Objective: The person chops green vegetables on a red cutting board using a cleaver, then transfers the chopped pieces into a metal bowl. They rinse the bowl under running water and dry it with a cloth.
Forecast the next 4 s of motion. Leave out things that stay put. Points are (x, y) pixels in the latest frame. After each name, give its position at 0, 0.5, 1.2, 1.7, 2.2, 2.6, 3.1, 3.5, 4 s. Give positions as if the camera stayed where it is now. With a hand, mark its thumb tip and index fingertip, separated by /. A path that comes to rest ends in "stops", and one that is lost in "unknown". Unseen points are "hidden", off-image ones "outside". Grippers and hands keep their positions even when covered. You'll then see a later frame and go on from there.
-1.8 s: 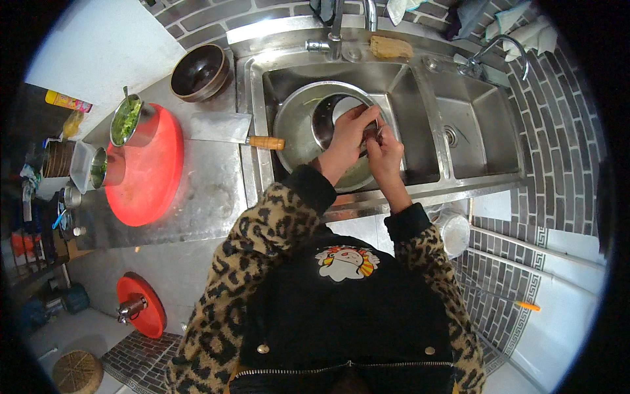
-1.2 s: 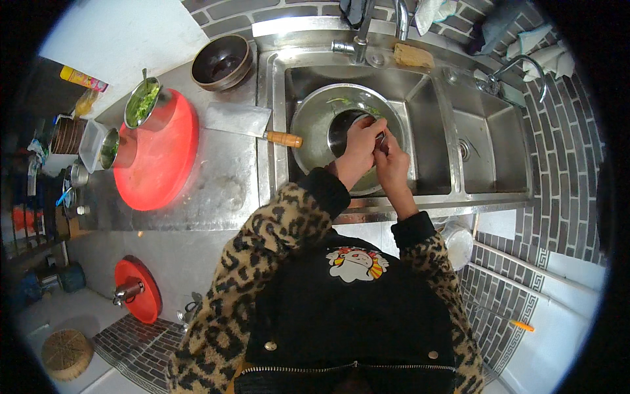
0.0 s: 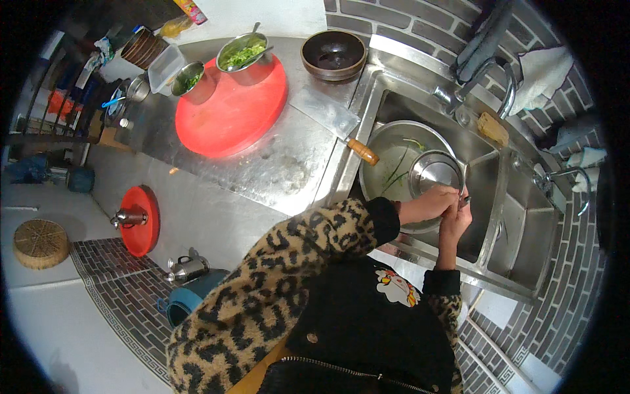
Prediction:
left hand: (455, 196)/(457, 206) (445, 216)/(449, 207) (423, 209)/(423, 205) (433, 219)/(440, 211) (433, 218)/(431, 212) (438, 219)/(436, 211) (437, 219)/(437, 211) (435, 219)/(430, 212) (425, 217)/(422, 212)

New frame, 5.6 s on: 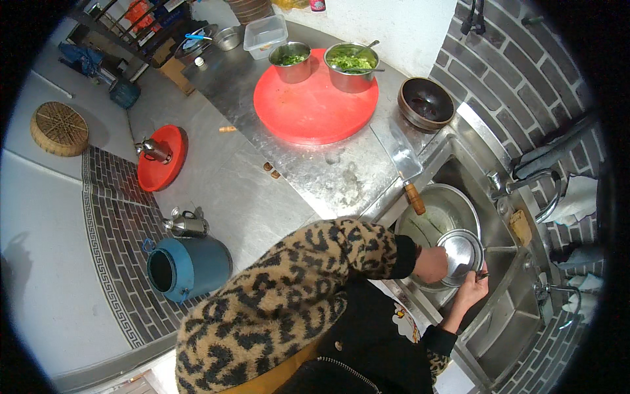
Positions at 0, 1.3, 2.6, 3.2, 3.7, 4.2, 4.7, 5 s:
small steel bowl: (459, 257) (442, 262) (453, 268) (456, 270) (460, 265) (464, 264) (480, 265) (484, 256)
metal spoon: (481, 275) (468, 276) (475, 277) (479, 282) (482, 278) (485, 277) (499, 281) (505, 272)
left hand: (433, 275)/(432, 271) (413, 266)/(411, 263) (428, 269)/(427, 267) (435, 269)/(435, 266) (440, 268)/(440, 265) (444, 270)/(446, 268) (490, 215)/(482, 207) (493, 173)/(484, 168)
right hand: (473, 273)/(481, 260) (458, 275)/(463, 264) (469, 276)/(476, 265) (472, 279)/(479, 270) (479, 275)/(485, 265) (481, 275)/(487, 265) (492, 276)/(500, 268) (498, 269)/(504, 259)

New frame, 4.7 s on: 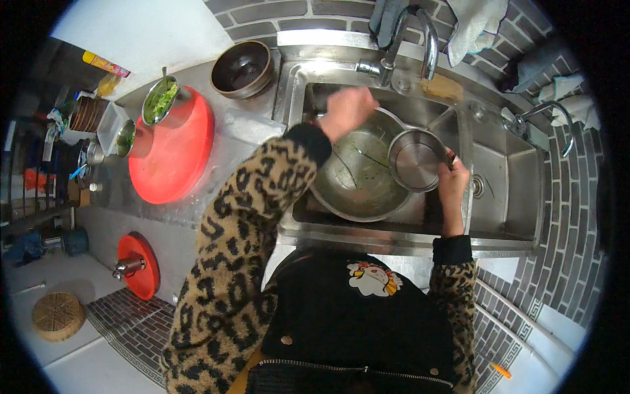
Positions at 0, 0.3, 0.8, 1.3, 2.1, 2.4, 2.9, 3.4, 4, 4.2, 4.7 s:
small steel bowl: (417, 160) (414, 149) (405, 141) (396, 156) (386, 163) (385, 157) (369, 111) (382, 162) (387, 177) (386, 178) (387, 173)
metal spoon: (451, 161) (451, 146) (442, 137) (423, 148) (417, 149) (416, 159) (414, 187) (440, 177) (428, 156) (424, 149) (413, 131)
left hand: (382, 109)/(369, 107) (359, 64)/(348, 67) (355, 67)/(348, 67) (401, 149)/(398, 144) (374, 161)/(368, 158) (375, 157)/(370, 152) (367, 137)/(376, 96) (367, 162)/(363, 155) (379, 174)/(365, 158) stops
right hand: (440, 161)/(442, 147) (440, 149)/(439, 135) (430, 142)/(427, 127) (416, 153)/(413, 142) (409, 159)/(408, 151) (404, 161)/(403, 162) (416, 167)/(410, 166) (442, 162)/(429, 162) (376, 162)/(379, 162) (377, 159)/(380, 165) (405, 133)/(399, 135)

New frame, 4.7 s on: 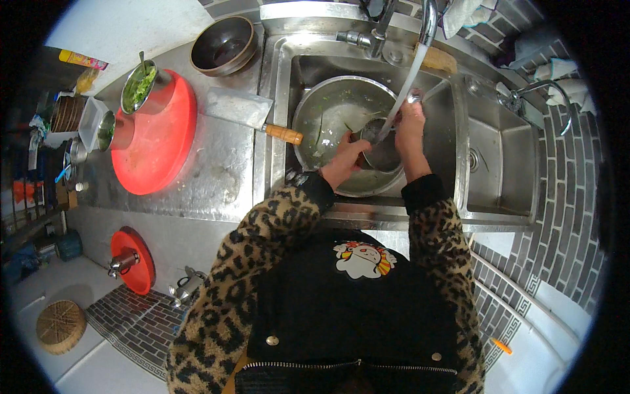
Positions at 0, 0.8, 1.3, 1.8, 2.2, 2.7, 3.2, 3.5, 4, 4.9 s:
small steel bowl: (381, 146) (377, 129) (387, 134) (376, 137) (382, 143) (381, 149) (383, 151) stops
metal spoon: (408, 102) (411, 137) (414, 136) (402, 126) (406, 131) (409, 142) (411, 143) (412, 140) (412, 135) (416, 151)
left hand: (369, 145)/(353, 131) (365, 142)/(366, 140) (378, 151)/(374, 142) (381, 146)/(382, 140) (380, 173)/(376, 169) (365, 172)/(362, 171) (371, 174)/(372, 172) (370, 173)/(372, 169) (364, 169)/(366, 166) (376, 178)/(373, 171)
right hand: (398, 105)/(393, 106) (415, 134)/(409, 136) (407, 144)/(415, 130) (398, 135)/(399, 121) (405, 135)/(403, 121) (404, 145)/(402, 130) (406, 147)/(405, 132) (407, 146)/(406, 130) (405, 142)/(404, 130) (408, 155)/(412, 138)

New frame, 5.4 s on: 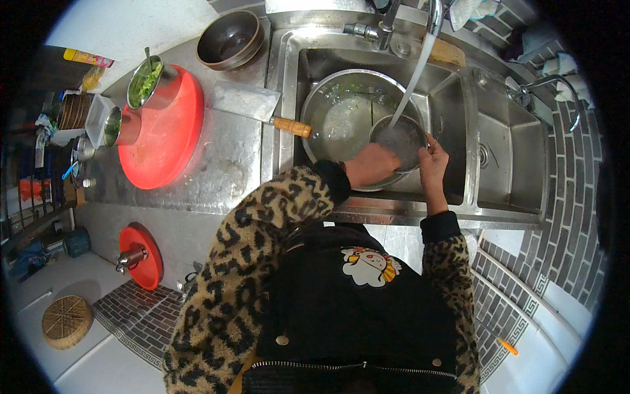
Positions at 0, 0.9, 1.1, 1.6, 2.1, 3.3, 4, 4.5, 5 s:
small steel bowl: (398, 144) (384, 149) (387, 148) (396, 147) (442, 169) (428, 160) (418, 168) (425, 170) (419, 161)
metal spoon: (428, 144) (411, 146) (417, 144) (422, 144) hidden (461, 151) (450, 148) (459, 160) (451, 167)
left hand: (391, 173)/(391, 166) (373, 178)/(370, 174) (374, 174)/(373, 171) (373, 165)/(376, 158) (433, 183)/(431, 181) (401, 174)/(400, 172) (395, 183)/(391, 181) (394, 185)/(393, 181) (404, 193)/(402, 176)
right hand: (421, 150)/(423, 135) (408, 151)/(409, 137) (410, 149)/(411, 135) (416, 148)/(416, 135) (429, 128)/(430, 128) (450, 165)/(449, 146) (440, 168)/(436, 152) (446, 171)/(443, 157) (441, 168)/(439, 153)

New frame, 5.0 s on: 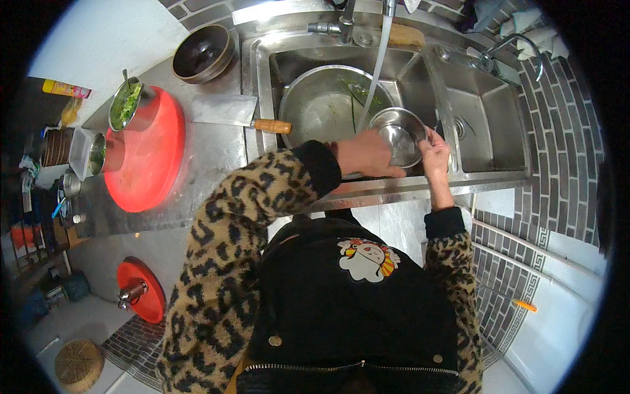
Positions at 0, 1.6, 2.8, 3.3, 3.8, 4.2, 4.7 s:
small steel bowl: (398, 138) (366, 104) (358, 134) (354, 136) (356, 127) (354, 135) (359, 130)
metal spoon: (429, 138) (394, 109) (383, 121) (377, 122) (381, 120) (378, 123) (386, 123)
left hand: (390, 170)/(384, 155) (372, 133)/(371, 131) (369, 139)/(364, 134) (369, 147)/(370, 146) (376, 139)/(379, 138) (362, 143)/(364, 141) (366, 146)/(364, 146)
right hand: (420, 141)/(416, 127) (386, 111)/(388, 104) (377, 126)/(371, 113) (375, 127)/(373, 117) (376, 125)/(376, 114) (375, 128)/(374, 117) (381, 125)/(381, 115)

